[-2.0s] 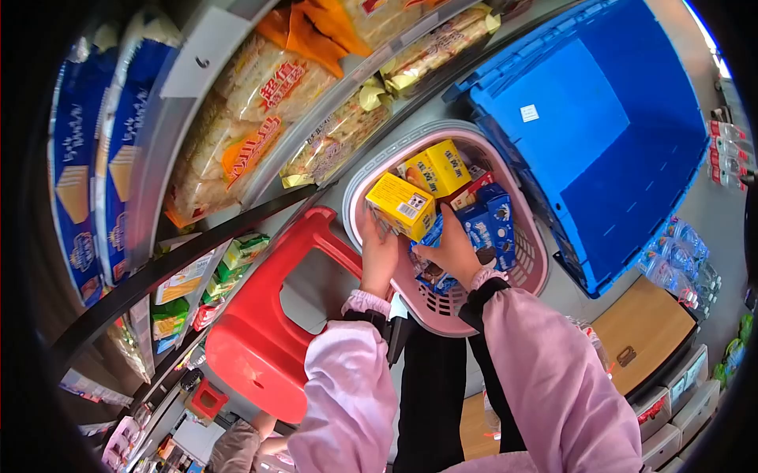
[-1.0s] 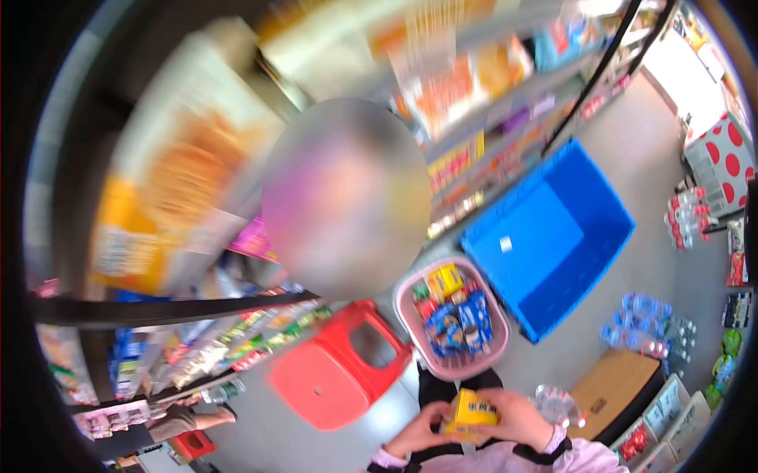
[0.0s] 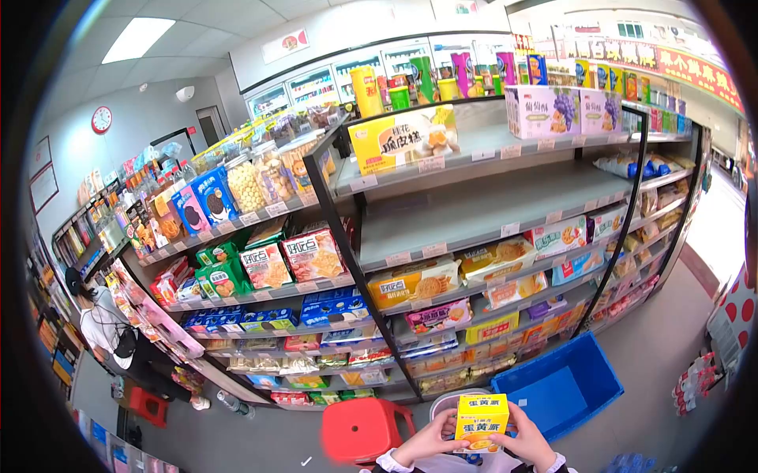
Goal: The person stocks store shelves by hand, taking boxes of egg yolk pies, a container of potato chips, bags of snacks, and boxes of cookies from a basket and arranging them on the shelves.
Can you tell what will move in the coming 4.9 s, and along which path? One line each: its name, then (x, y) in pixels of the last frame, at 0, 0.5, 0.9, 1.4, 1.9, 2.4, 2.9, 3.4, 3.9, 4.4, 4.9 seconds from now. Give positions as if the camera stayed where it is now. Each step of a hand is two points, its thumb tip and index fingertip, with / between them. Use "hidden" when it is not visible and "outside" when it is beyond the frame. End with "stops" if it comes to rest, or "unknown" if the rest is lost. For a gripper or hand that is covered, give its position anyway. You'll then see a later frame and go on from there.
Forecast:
yellow egg yolk pie box: (481, 422) (453, 394) (409, 231) (383, 216) (378, 210) stops
yellow egg yolk pie box: (471, 404) (471, 404) (471, 404) (471, 404) (471, 404) (471, 404) (471, 404) (471, 404) (466, 412) (456, 412) (429, 354)
left hand: (467, 443)/(460, 410) (442, 419)/(432, 389) (393, 254)/(379, 226) (381, 232)/(358, 216) (390, 272)/(368, 245) (445, 409)/(450, 407) (450, 434)/(454, 433) (462, 412)/(459, 410) (452, 421)/(451, 406) (446, 428)/(447, 414) (423, 371)/(412, 341)
right hand: (489, 439)/(503, 403) (469, 416)/(478, 380) (423, 252)/(427, 213) (397, 227)/(401, 219) (412, 258)/(420, 231) (466, 424)/(465, 422) (473, 439)/(473, 439) (471, 414)/(485, 410) (466, 420)/(477, 411) (459, 416)/(477, 401) (441, 368)/(453, 337)

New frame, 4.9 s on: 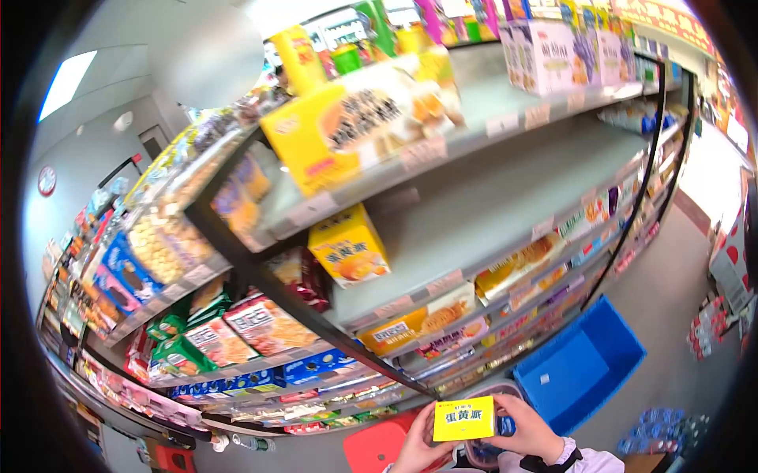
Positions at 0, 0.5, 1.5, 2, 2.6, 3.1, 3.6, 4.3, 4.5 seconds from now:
yellow egg yolk pie box: (463, 420) (356, 285) (344, 274) (338, 261) (336, 269) hidden hidden hidden hidden
left hand: (459, 441)/(435, 403) (375, 337)/(320, 304) (401, 357)/(345, 325) (372, 305)/(327, 267) (378, 338)/(338, 297) (479, 433)/(484, 425) (502, 447)/(505, 445) (481, 442)/(481, 438) (476, 440)/(476, 436)
right hand: (484, 441)/(492, 396) (392, 316)/(391, 255) (390, 305)/(406, 258) (348, 225)/(351, 216) (372, 254)/(382, 224) (532, 418)/(526, 415) (538, 448)/(536, 448) (507, 439)/(505, 440) (502, 437)/(499, 438)

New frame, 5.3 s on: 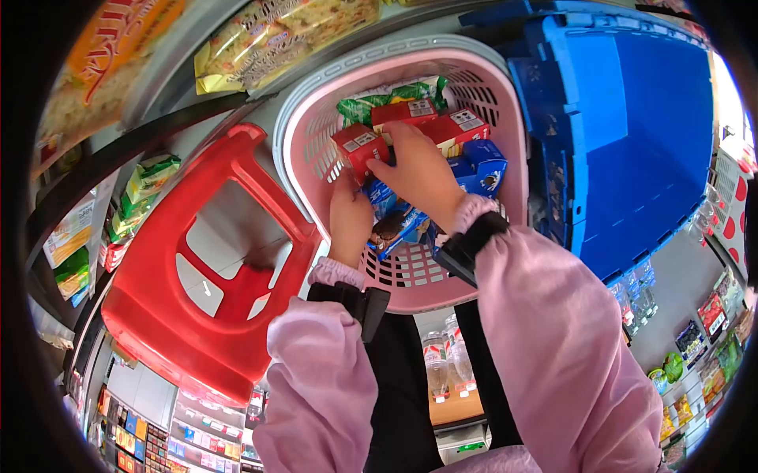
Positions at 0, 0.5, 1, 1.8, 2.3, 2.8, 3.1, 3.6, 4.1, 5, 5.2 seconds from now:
red chocolate pie box: (360, 149) (354, 140) (386, 132) hidden hidden hidden hidden hidden hidden hidden hidden
left hand: (362, 195)/(364, 172) (363, 208)/(357, 169) (357, 240)/(344, 200) unknown
right hand: (374, 160)/(389, 131) (357, 166)/(387, 143) (410, 149)/(422, 142) unknown

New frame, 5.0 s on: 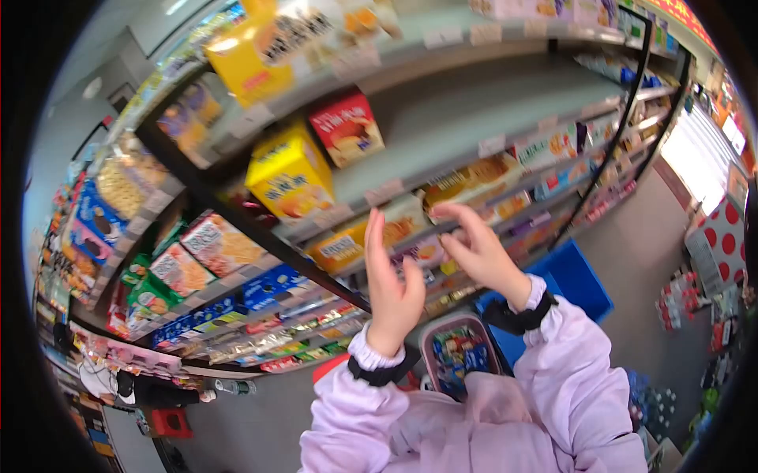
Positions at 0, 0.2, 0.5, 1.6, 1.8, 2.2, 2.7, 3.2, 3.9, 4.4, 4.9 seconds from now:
red chocolate pie box: hidden hidden hidden (467, 335) (465, 337) (463, 338) (458, 335) (466, 361) (456, 356) (355, 158) (341, 140)
left hand: (402, 262)/(378, 215) (430, 319)/(431, 292) (441, 358)/(442, 345) (463, 341)/(463, 345) (464, 341)/(464, 346) (458, 345)/(460, 346) (440, 344)/(446, 345) (446, 377)/(455, 372) (422, 364)/(442, 349) (370, 212)/(351, 181) (365, 212)/(335, 179)
right hand: (446, 240)/(438, 208) (485, 304)/(481, 295) (495, 364)/(492, 363) (473, 342)/(476, 334) (472, 342)/(475, 335) (474, 340)/(474, 332) (457, 345)/(453, 336) (463, 371)/(456, 361) (472, 370)/(452, 349) (401, 177)/(356, 123) (365, 144)/(331, 115)

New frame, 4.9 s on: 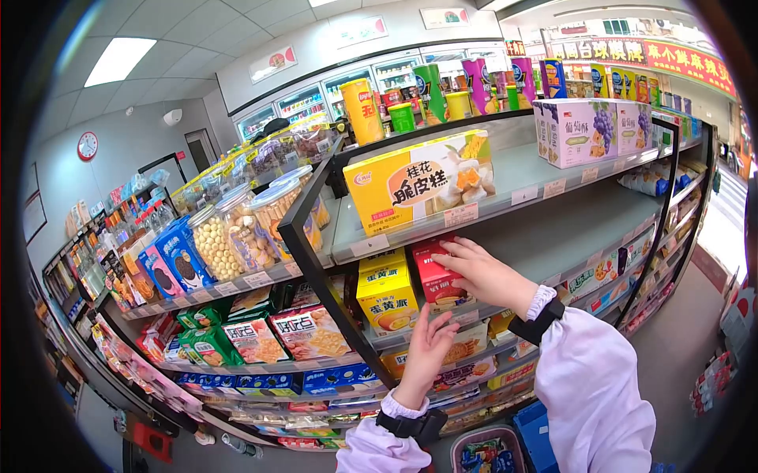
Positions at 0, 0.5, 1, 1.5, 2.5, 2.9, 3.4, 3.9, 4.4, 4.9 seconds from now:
red chocolate pie box: (484, 454) (484, 454) (484, 454) (484, 454) (484, 454) (484, 454) (484, 454) (483, 454) (476, 448) (489, 472)
left hand: (452, 334)/(429, 304) (470, 321)/(438, 286) (470, 315)/(436, 281) (464, 309)/(433, 275) (484, 470)/(485, 459) outside (476, 459)/(473, 456) (481, 452)/(478, 456) (466, 450)/(472, 454) (479, 468)/(491, 471)
right hand: (460, 282)/(439, 256) (472, 288)/(477, 267) (465, 285)/(468, 272) (463, 282)/(468, 265) outside outside (495, 460)/(498, 453) (493, 454)/(497, 449) (493, 450)/(487, 442) (503, 458)/(498, 451)

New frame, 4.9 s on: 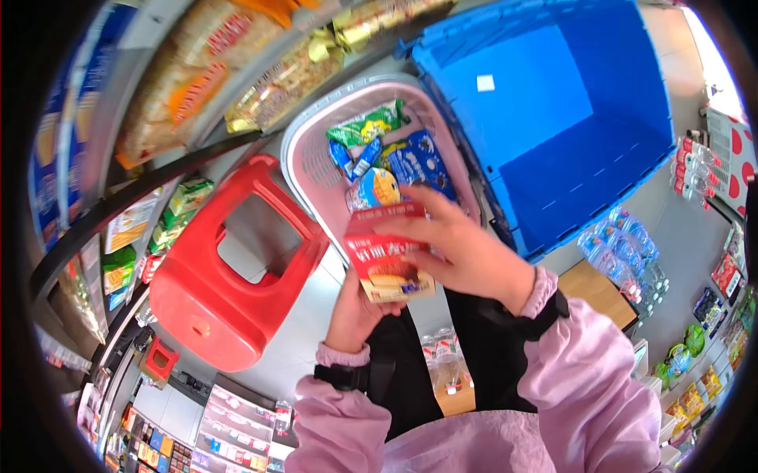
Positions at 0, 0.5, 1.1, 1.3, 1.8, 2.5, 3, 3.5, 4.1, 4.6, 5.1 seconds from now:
left hand: (353, 261)/(393, 260) outside unknown

